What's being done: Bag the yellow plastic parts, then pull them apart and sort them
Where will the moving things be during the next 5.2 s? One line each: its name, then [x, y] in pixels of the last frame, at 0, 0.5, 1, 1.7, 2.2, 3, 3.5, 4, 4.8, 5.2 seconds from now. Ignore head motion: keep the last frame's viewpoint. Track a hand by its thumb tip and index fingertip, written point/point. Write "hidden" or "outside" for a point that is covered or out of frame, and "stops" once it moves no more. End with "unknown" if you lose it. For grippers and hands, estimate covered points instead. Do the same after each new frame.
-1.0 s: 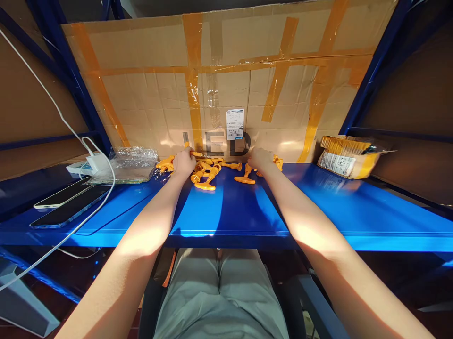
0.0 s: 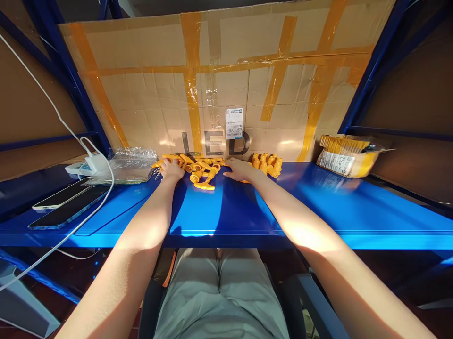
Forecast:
yellow T-handle corkscrew: [205, 185] [205, 185] [205, 185] [210, 178] [210, 158] [209, 160] [210, 161] [210, 162] [207, 161] [202, 159]
yellow plastic corkscrew cap: [212, 173] [212, 173] [212, 173] [220, 170] [223, 158] [224, 161] stops
left hand: [182, 170]/[177, 163] [183, 168]/[177, 161] [181, 165]/[179, 162] [210, 158]/[210, 160] [212, 160]/[214, 152] [210, 165]/[211, 160] [212, 166]/[212, 161] [211, 168]/[211, 162] [210, 167]/[209, 163] [199, 161]/[203, 157]
right hand: [224, 173]/[222, 165] [222, 177]/[212, 169] [221, 176]/[208, 172] [227, 168]/[219, 166] [228, 160]/[226, 156] [227, 162]/[224, 157] [229, 160]/[224, 156] [228, 163]/[225, 158] [230, 160]/[227, 156] [224, 165]/[224, 160]

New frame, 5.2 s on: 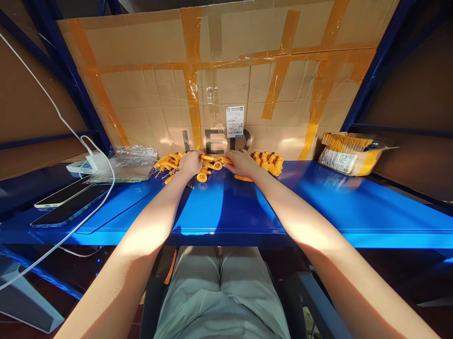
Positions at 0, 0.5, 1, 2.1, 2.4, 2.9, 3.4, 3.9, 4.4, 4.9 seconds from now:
yellow T-handle corkscrew: [203, 157] [181, 150] [169, 158] hidden hidden hidden hidden hidden hidden hidden
yellow plastic corkscrew cap: [226, 160] [231, 157] [255, 147] [269, 158] hidden hidden hidden hidden hidden hidden
yellow T-handle corkscrew: hidden hidden hidden [208, 164] [211, 162] [229, 146] [218, 144] [217, 148] [215, 153] [214, 159]
yellow plastic corkscrew cap: hidden hidden hidden hidden hidden [219, 160] [226, 161] stops
left hand: [199, 159]/[204, 155] [183, 157]/[185, 151] [182, 168]/[179, 160] [211, 172]/[204, 174] [208, 172]/[207, 170] [222, 159]/[222, 158] [227, 151]/[221, 160] [215, 155]/[221, 144] [214, 159]/[220, 150] [215, 163]/[216, 156]
right hand: [224, 164]/[225, 159] [228, 160]/[229, 157] [252, 147]/[258, 148] [266, 162]/[268, 155] [252, 157]/[254, 155] [226, 161]/[223, 161] [222, 168]/[220, 151] [226, 162]/[223, 160] [225, 165]/[223, 164] [231, 163]/[230, 159]

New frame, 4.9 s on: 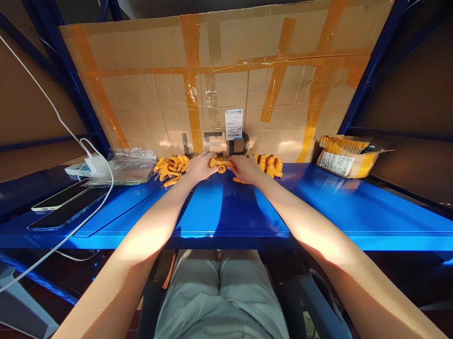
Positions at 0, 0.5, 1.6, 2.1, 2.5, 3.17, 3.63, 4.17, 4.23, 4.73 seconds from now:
yellow T-handle corkscrew: [213, 162] [212, 161] [166, 147] [165, 163] [163, 163] hidden hidden hidden hidden hidden
yellow plastic corkscrew cap: [228, 163] [228, 160] [267, 164] [273, 169] [277, 169] [277, 165] [281, 172] [281, 172] [281, 172] hidden
left hand: [214, 166]/[215, 158] [213, 166]/[214, 160] [173, 156]/[173, 151] [182, 171]/[182, 166] [180, 167]/[183, 164] [183, 165]/[186, 162] [202, 171]/[206, 168] [201, 171]/[207, 171] [202, 172]/[208, 171] [211, 174]/[215, 168]
right hand: [230, 166]/[229, 162] [238, 162]/[232, 159] [267, 171]/[265, 165] [274, 175]/[270, 170] [274, 173]/[270, 167] [271, 161]/[269, 154] unknown

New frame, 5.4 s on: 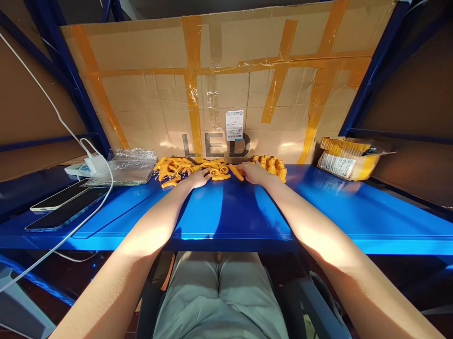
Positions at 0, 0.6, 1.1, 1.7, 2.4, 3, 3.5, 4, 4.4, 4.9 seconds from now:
yellow T-handle corkscrew: [237, 172] [227, 166] [223, 164] [219, 164] [211, 163] [185, 156] [175, 160] [165, 163] hidden hidden
yellow plastic corkscrew cap: hidden hidden hidden [232, 163] [242, 161] [258, 161] [265, 164] [266, 165] [266, 166] hidden
right hand: [245, 173]/[238, 177] [235, 170]/[232, 169] [230, 169]/[228, 169] [234, 164]/[233, 161] [242, 162]/[239, 158] [255, 168]/[257, 165] [264, 173]/[263, 166] [266, 174]/[261, 168] [261, 168]/[260, 160] [231, 177]/[226, 170]

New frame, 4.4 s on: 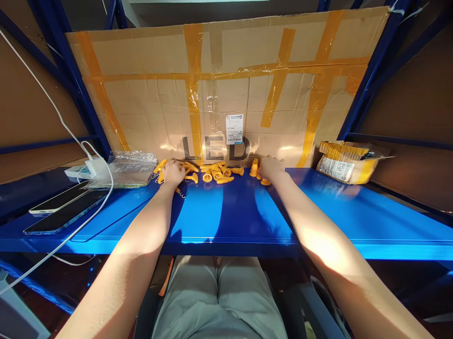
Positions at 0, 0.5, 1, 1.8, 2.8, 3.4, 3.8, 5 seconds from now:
yellow T-handle corkscrew: [225, 180] [225, 180] [224, 179] [224, 152] [212, 161] [211, 168] [213, 168] [209, 172]
yellow plastic corkscrew cap: hidden hidden hidden [232, 165] [228, 167] [230, 167] [225, 166] [224, 172]
left hand: [183, 167]/[185, 165] [192, 173]/[194, 175] [213, 177]/[215, 174] [228, 168]/[232, 164] [212, 167]/[216, 162] [213, 172]/[215, 168] [210, 171]/[211, 167] [211, 177]/[213, 173]
right hand: [261, 171]/[260, 163] [230, 181]/[226, 173] [227, 185]/[221, 180] [232, 155]/[224, 165] [224, 171]/[235, 176] [228, 172]/[230, 171] [227, 168]/[227, 165] [228, 174]/[226, 171]

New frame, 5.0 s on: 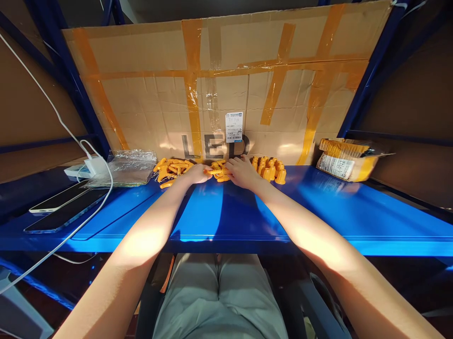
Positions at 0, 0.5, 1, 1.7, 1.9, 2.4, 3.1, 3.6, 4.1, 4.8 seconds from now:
yellow T-handle corkscrew: [209, 170] [204, 167] [190, 163] [187, 166] [188, 166] [187, 167] [190, 165] hidden hidden hidden
yellow plastic corkscrew cap: [224, 170] [240, 160] [255, 162] [256, 168] [257, 169] hidden hidden hidden hidden hidden
yellow T-handle corkscrew: hidden [225, 178] [225, 178] [225, 178] [225, 178] [225, 178] [228, 187] [231, 189] [223, 170] [218, 163]
yellow plastic corkscrew cap: hidden hidden hidden hidden hidden hidden [229, 178] [231, 178] [230, 168] [231, 160]
left hand: [211, 176]/[213, 171] [208, 169]/[208, 166] [190, 166]/[190, 164] [186, 166]/[189, 162] [187, 171]/[192, 165] [189, 168]/[189, 166] [193, 164]/[196, 163] [214, 178]/[222, 172] [225, 171]/[226, 165] [220, 168]/[220, 160]
right hand: [228, 172]/[225, 169] [244, 160]/[242, 156] [253, 165]/[253, 163] [259, 175]/[256, 169] [260, 175]/[257, 168] [231, 171]/[230, 165] [231, 179]/[222, 182] [239, 185]/[227, 183] [233, 171]/[231, 172] [235, 160]/[233, 158]

